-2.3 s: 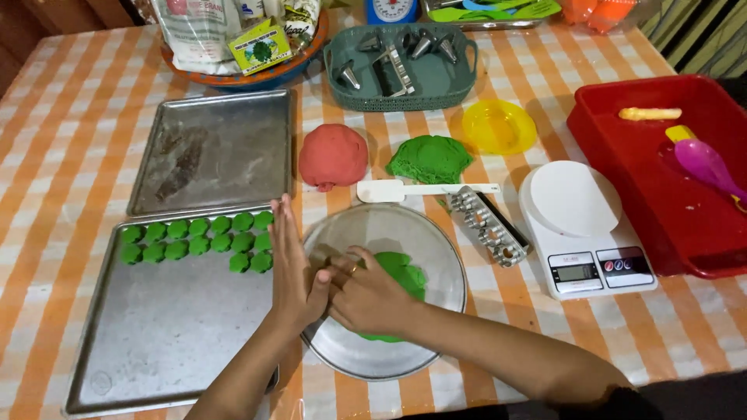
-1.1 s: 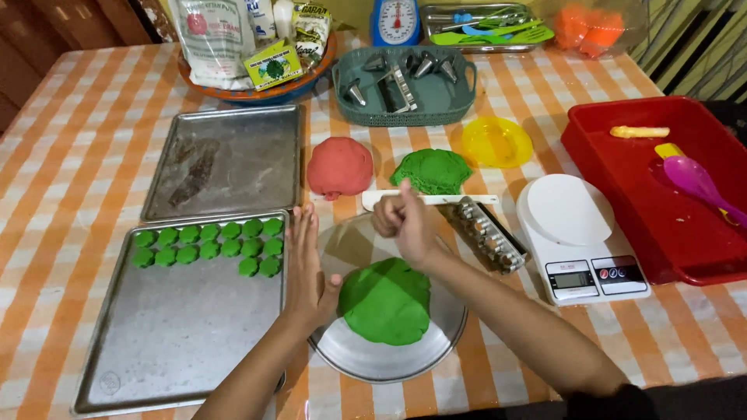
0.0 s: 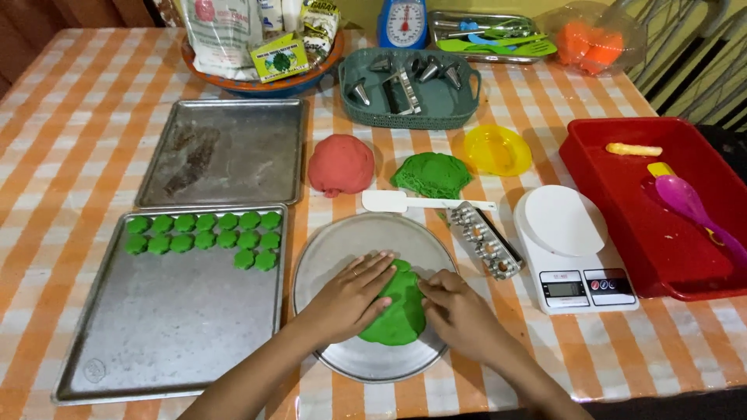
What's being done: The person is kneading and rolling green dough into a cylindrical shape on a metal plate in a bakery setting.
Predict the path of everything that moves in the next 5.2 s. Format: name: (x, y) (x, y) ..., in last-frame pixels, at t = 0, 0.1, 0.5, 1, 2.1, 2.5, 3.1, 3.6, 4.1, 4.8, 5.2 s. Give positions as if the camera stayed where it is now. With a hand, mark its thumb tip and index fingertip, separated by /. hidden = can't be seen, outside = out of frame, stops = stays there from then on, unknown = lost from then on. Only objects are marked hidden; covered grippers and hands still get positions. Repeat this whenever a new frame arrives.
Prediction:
green dough piece: (393, 303) (393, 303) (394, 303) (393, 304) (385, 320) (388, 319) (387, 297) (392, 297) (391, 289) stops
left hand: (390, 302)/(397, 267) (392, 303)/(398, 267) (390, 301)/(398, 266) (389, 298)/(397, 267) (394, 327)/(386, 275) (379, 315)/(379, 303) (362, 299)/(366, 284) (388, 341)/(386, 310) (390, 332)/(384, 310) (397, 318)/(393, 314) (393, 320)/(391, 316)
right hand: (424, 304)/(416, 281) (432, 295)/(418, 277) (423, 296)/(414, 268) (412, 287)/(403, 263) (392, 331)/(379, 285) (402, 313)/(395, 291) (412, 333)/(410, 318) (403, 349)/(398, 309) (403, 320)/(398, 305) (397, 313)/(397, 299) (397, 324)/(394, 292)

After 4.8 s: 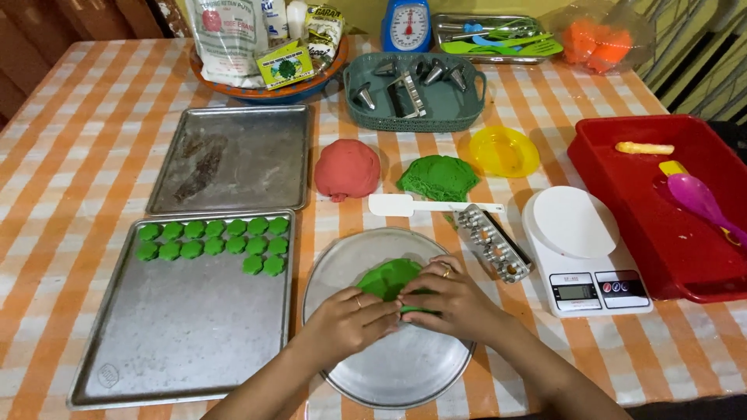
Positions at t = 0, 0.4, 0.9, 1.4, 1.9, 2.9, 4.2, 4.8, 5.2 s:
green dough piece: (393, 288) (396, 289) (397, 288) (397, 289) (396, 285) (395, 285) (399, 281) (407, 278) (405, 277)
left hand: (401, 323)/(396, 319) (396, 325)/(395, 321) (399, 326)/(410, 298) (390, 330)/(400, 296) (397, 328)/(397, 301) (391, 311)/(389, 296) (384, 295)/(386, 276) (391, 294)/(393, 274) (390, 293)/(392, 273)
right hand: (400, 318)/(401, 304) (401, 329)/(398, 297) (411, 324)/(409, 291) (401, 323)/(399, 296) (407, 312)/(406, 292) (417, 312)/(414, 302) (399, 308)/(394, 283) (421, 305)/(409, 269) (430, 287)/(418, 275)

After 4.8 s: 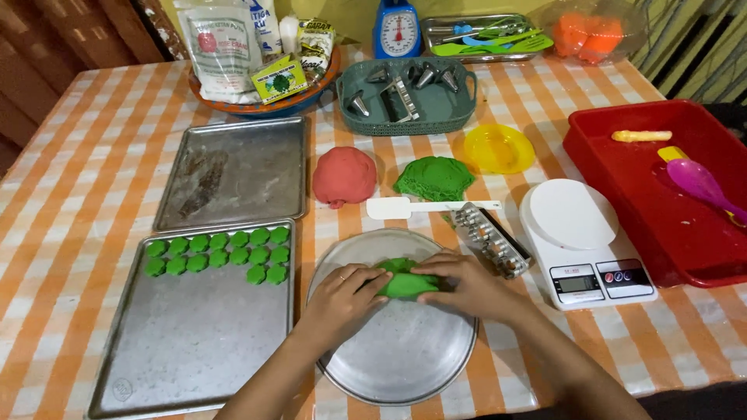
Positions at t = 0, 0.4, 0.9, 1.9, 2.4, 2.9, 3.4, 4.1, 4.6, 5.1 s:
green dough piece: (404, 279) (403, 278) (398, 279) (389, 274) (389, 280) (390, 275) (392, 312) (394, 301) (390, 297) (396, 295)
left hand: (389, 296)/(389, 276) (387, 294)/(388, 275) (384, 299)/(387, 276) (380, 291)/(380, 262) (386, 294)/(380, 269) (385, 294)/(375, 261) (384, 299)/(377, 293) (396, 316)/(389, 283) (391, 305)/(389, 283) (389, 313)/(388, 279)
right hand: (420, 305)/(407, 270) (428, 287)/(416, 275) (415, 293)/(406, 272) (401, 283)/(395, 263) (397, 291)/(391, 266) (394, 291)/(394, 255) (405, 291)/(420, 300) (398, 318)/(391, 283) (393, 310)/(386, 291) (404, 322)/(397, 274)

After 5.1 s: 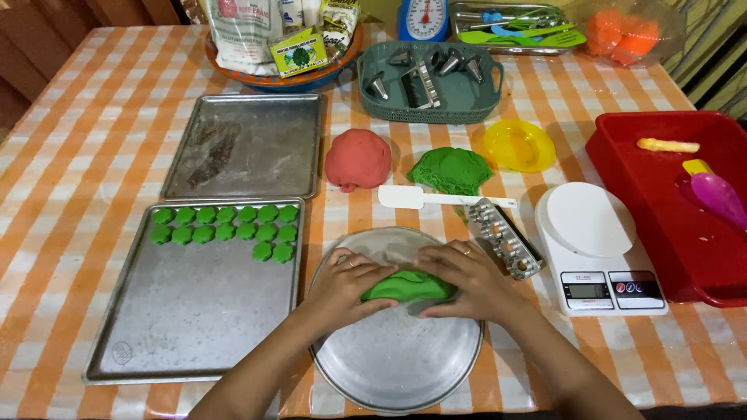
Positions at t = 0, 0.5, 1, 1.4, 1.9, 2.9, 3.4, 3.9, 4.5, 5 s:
green dough piece: (406, 286) (401, 294) (401, 291) (400, 288) (402, 286) (400, 281) (398, 272) (400, 271) (396, 275) (398, 283)
left hand: (397, 304)/(399, 269) (379, 272)/(399, 257) (392, 307)/(404, 275) (406, 330)/(410, 267) (406, 320)/(412, 269) (409, 311)/(408, 261) (404, 297)/(405, 279) (406, 297)/(404, 281) (402, 315)/(400, 300) (396, 279)/(396, 255)
right hand: (412, 314)/(409, 265) (405, 317)/(400, 302) (412, 336)/(396, 288) (407, 323)/(398, 296) (414, 307)/(402, 299) (415, 298)/(409, 285) (406, 299)/(406, 278) (406, 299)/(408, 286) (407, 310)/(407, 302) (406, 288)/(410, 276)

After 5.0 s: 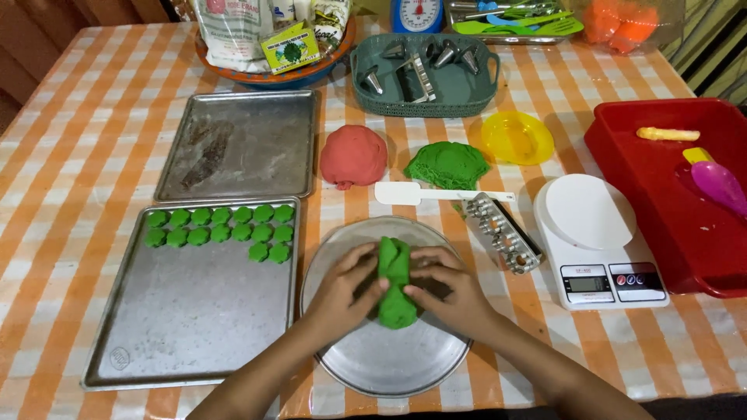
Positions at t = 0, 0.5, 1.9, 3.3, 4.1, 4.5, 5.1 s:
green dough piece: (394, 282) (399, 304) (396, 278) (389, 276) stops
left hand: (392, 278)/(392, 254) (399, 331)/(399, 263) (377, 272)/(385, 253) (382, 317)/(373, 303) (393, 299)/(378, 298) (381, 294)/(373, 299) (389, 302)/(378, 295)
right hand: (402, 288)/(406, 275) (418, 338)/(408, 286) (391, 319)/(389, 282) (400, 311)/(396, 268) (399, 315)/(393, 270) (397, 299)/(395, 276) (407, 299)/(397, 270)

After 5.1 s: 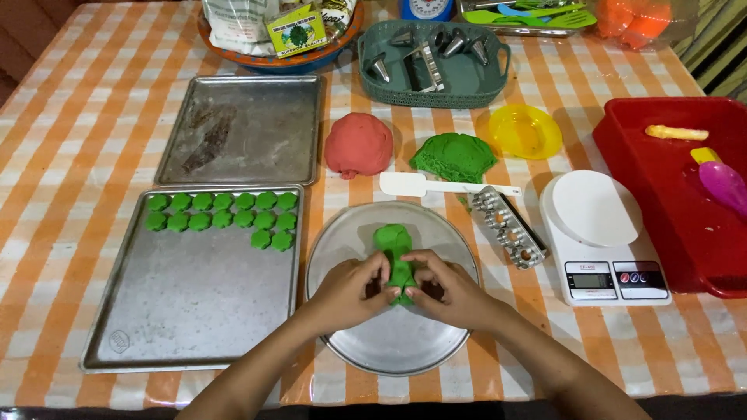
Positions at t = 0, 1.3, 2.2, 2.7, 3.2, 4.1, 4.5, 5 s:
left hand: (394, 293)/(383, 286) (393, 285)/(382, 300) (394, 291)/(387, 288) (396, 294)/(401, 287) (385, 284)/(385, 280) (388, 295)/(370, 298) (385, 285)/(366, 296) (380, 305)/(362, 309)
right hand: (411, 291)/(402, 261) (414, 289)/(421, 293) (421, 289)/(421, 283) (422, 274)/(416, 270) (426, 271)/(407, 277) (395, 298)/(411, 302) (400, 296)/(408, 286) (411, 301)/(418, 296)

